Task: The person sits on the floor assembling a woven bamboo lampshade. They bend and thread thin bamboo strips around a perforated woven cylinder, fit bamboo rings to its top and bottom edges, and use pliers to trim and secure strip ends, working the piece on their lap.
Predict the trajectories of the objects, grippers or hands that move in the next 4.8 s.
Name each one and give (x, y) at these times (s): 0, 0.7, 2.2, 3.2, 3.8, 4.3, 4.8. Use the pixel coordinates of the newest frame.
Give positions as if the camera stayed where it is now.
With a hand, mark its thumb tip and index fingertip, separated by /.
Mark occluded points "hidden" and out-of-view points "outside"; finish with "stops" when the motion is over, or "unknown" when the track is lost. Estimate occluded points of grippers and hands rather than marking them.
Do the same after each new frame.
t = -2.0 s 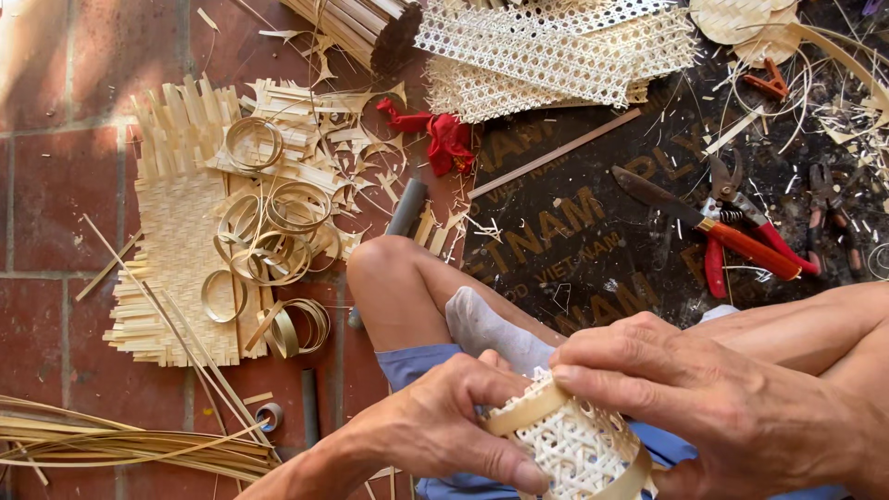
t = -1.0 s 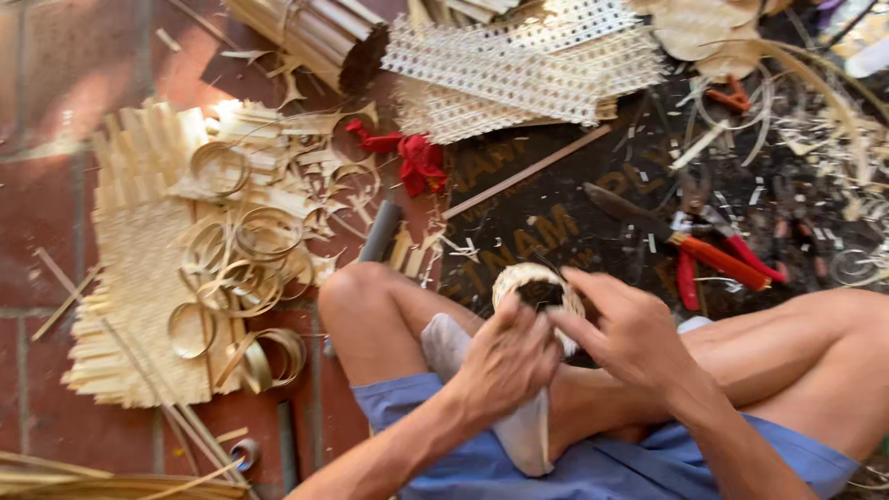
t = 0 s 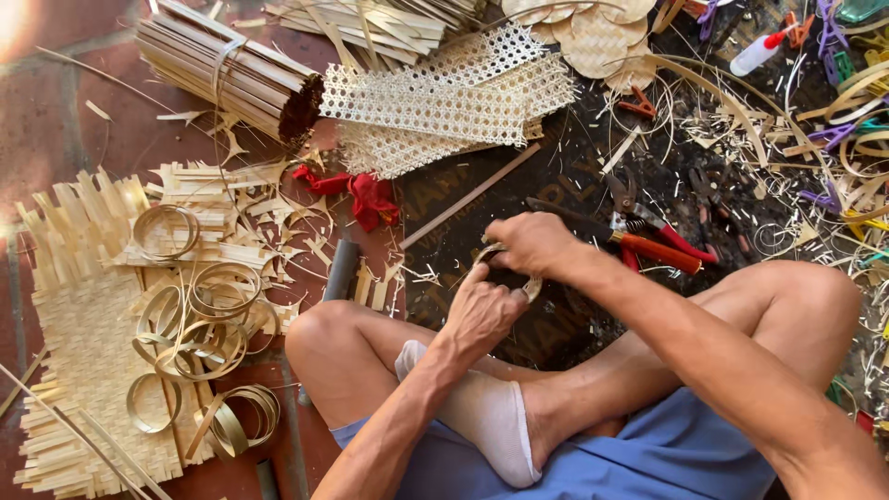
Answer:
perforated woven bamboo cylinder: (507, 272) (506, 365) (470, 318) outside outside (511, 304) (506, 293)
left hand: (518, 302)/(508, 309) (455, 372)/(481, 355) (454, 341)/(471, 318) outside outside (511, 347)/(498, 345) (505, 336)/(492, 348)
right hand: (488, 253)/(485, 223) (569, 365)/(560, 342) (559, 355)/(567, 306) outside/(513, 447) outside (529, 344)/(502, 312) (532, 318)/(522, 308)

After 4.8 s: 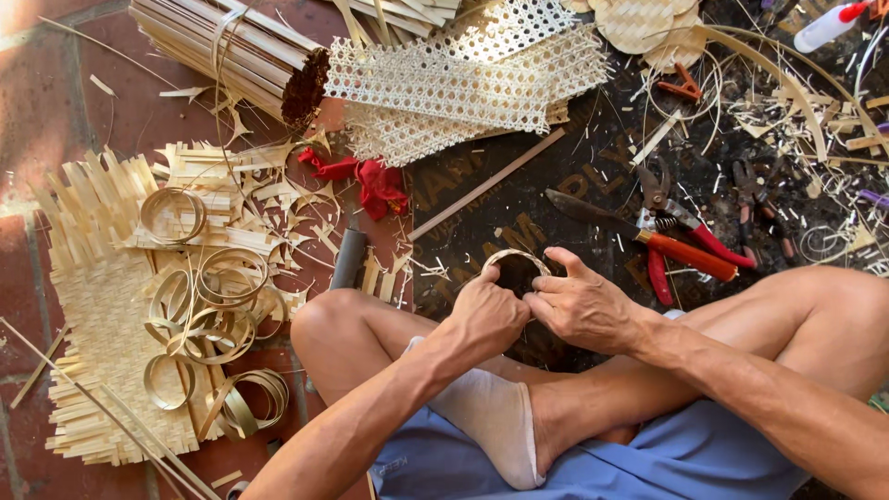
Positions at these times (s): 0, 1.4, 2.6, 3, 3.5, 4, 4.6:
gray pipe with red tape: (346, 271) (346, 271) (346, 271) (346, 271) (346, 271) (346, 271) (350, 247)
flat bamboo strip: (486, 185) (486, 185) (486, 185) (486, 185) (515, 192) (456, 196) (493, 255)
left hand: (513, 320)/(499, 331) (499, 277)/(496, 277) (503, 313)/(490, 292) (546, 429)/(549, 415) (447, 331)/(454, 327) (416, 305)/(430, 306) (355, 237)/(341, 237)
right hand: (542, 308)/(532, 296) (537, 261)/(534, 258) (580, 272)/(580, 267) (484, 175)/(487, 168) (477, 209)/(484, 203) (458, 200)/(454, 193) (497, 267)/(500, 265)

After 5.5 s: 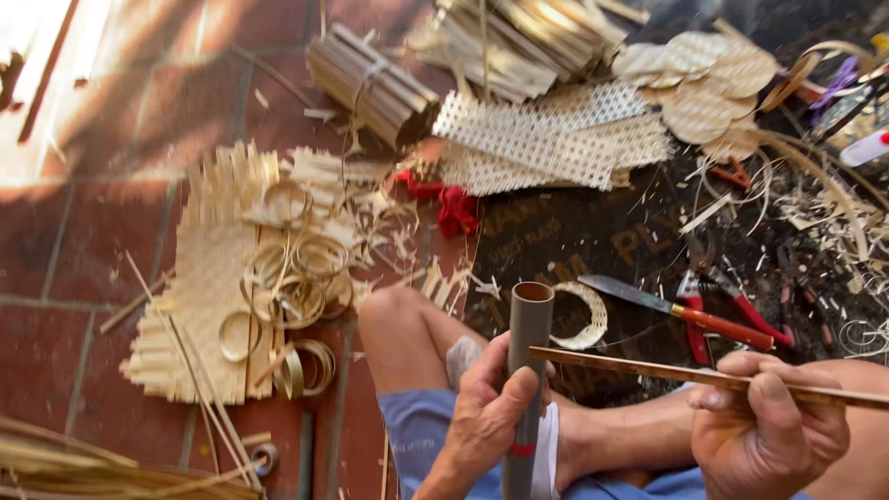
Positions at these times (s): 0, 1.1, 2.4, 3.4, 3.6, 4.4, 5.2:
gray pipe with red tape: (525, 396) (534, 445) (508, 452) (424, 373) stops
red-handled knife: (675, 310) (675, 310) (675, 310) (675, 310) (656, 311) (544, 443) (545, 484)
flat bamboo strip: (708, 378) (626, 474) (584, 490) (422, 415) (365, 380) (428, 412) (412, 404)
left hand: (536, 374)/(538, 335) (504, 417)/(555, 417) (466, 412)/(532, 424) (273, 388)/(287, 361) (296, 406)/(309, 380) (460, 418)/(478, 401) (484, 444)/(482, 430)
right hand: (768, 382)/(768, 379) (520, 484)/(516, 471) outside/(515, 476) (633, 389)/(637, 358) (655, 334)/(656, 302) (586, 455)/(549, 413) (563, 484)/(536, 450)

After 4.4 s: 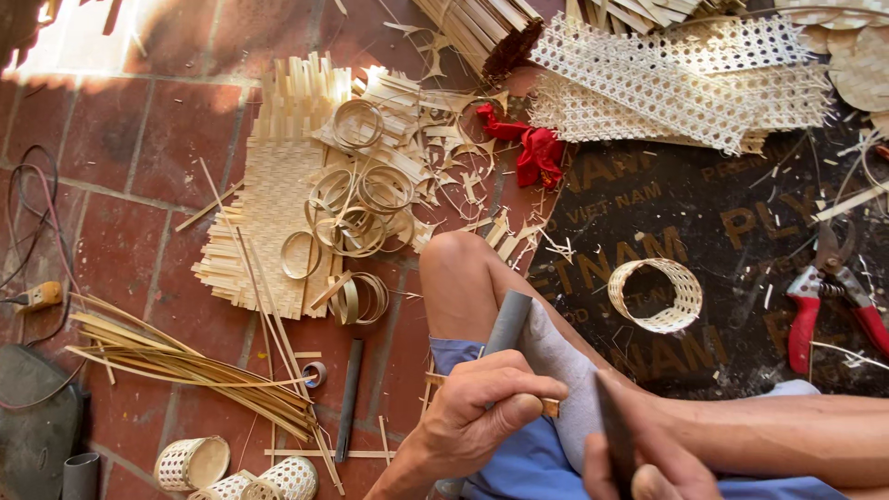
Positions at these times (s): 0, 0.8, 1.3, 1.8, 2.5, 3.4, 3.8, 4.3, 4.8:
red-handled knife: (620, 444) (603, 477) (604, 487) (605, 495) (536, 463) (614, 382) (749, 176) (753, 248) (780, 295)
flat bamboo strip: (507, 394) (488, 382) (496, 383) (487, 379) (464, 384) (343, 376) (350, 361) (452, 359) (519, 358)
left hand: (539, 406)/(560, 391) (562, 440)/(561, 423) (565, 456)/(562, 434) (571, 470)/(565, 449) (530, 463)/(503, 405) (263, 410)/(291, 378) (298, 334)/(301, 326) (342, 306)/(348, 300) (447, 312)/(455, 305)
right hand: (661, 463)/(615, 403) (617, 476)/(589, 433) (607, 481)/(568, 459) (599, 471)/(583, 483) (580, 489)/(522, 444) (661, 279)/(652, 242) (738, 188)/(766, 136) (739, 257)/(766, 216) (672, 319)/(661, 306)

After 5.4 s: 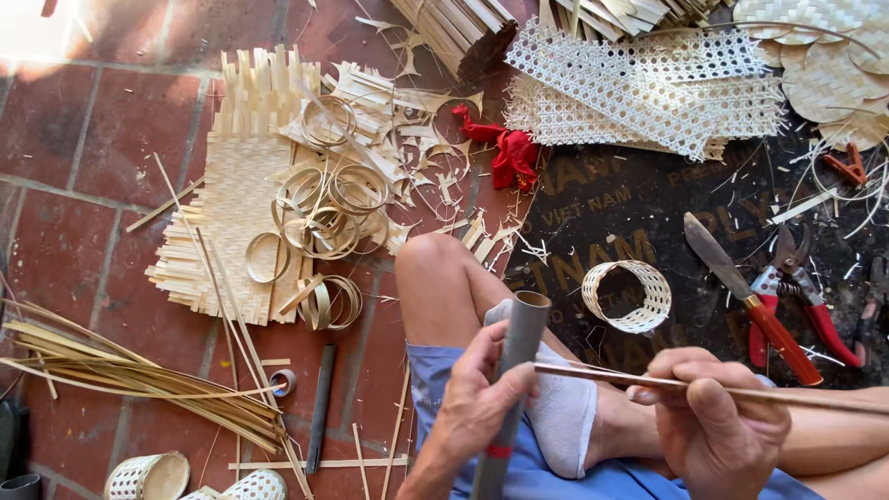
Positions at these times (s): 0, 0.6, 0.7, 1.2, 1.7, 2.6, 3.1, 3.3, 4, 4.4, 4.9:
gray pipe with red tape: (508, 396) (534, 419) (534, 427) (513, 440) (554, 488) (520, 366) (509, 321) (502, 331) (478, 368) (496, 396) (507, 416)
flat bamboo strip: (708, 389) (610, 459) (592, 472) (581, 496) (535, 373) (492, 302) hidden hidden hidden hidden hidden
flat bamboo strip: hidden hidden hidden hidden hidden hidden outside outside (496, 268) (656, 281) (644, 445)
left hand: (536, 374)/(524, 328) (509, 384)/(556, 392) (502, 390)/(554, 405) (476, 407)/(537, 429) (531, 454)/(568, 492) (514, 363)/(540, 351) (507, 313)/(535, 314) unknown
right hand: (704, 388)/(686, 370) (629, 447)/(621, 431) (590, 441)/(584, 427) (612, 436)/(602, 405) (496, 305)/(471, 301) (594, 246)/(589, 273) (472, 9)/(494, 15) (508, 42)/(519, 51) (540, 313)/(540, 314) (551, 360)/(550, 355) (628, 422)/(618, 395)

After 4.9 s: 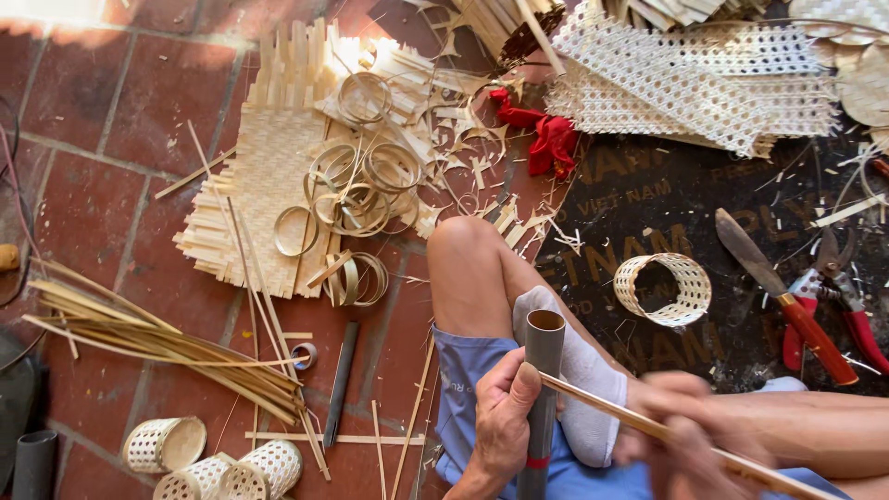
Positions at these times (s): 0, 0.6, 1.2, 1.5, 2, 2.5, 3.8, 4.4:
gray pipe with red tape: (539, 403) (528, 454) (609, 415) (577, 453) (561, 409) (358, 473) (580, 414) (601, 426)
flat bamboo strip: (681, 440) (618, 495) (580, 423) (596, 495) (325, 388) (266, 378) (771, 423) (707, 495)
left hand: (526, 371)/(554, 359) (489, 442)/(553, 452) (623, 475)/(635, 468) (563, 434)/(568, 436) (529, 351)/(565, 372) (281, 451)/(330, 415) (565, 398)/(600, 378) (585, 410)/(621, 400)
right hand: (665, 416)/(657, 388) (677, 446)/(666, 397) outside outside/(581, 481) (648, 397)/(636, 366) (315, 363)/(306, 351) (655, 410)/(642, 402) (579, 474)/(573, 452)

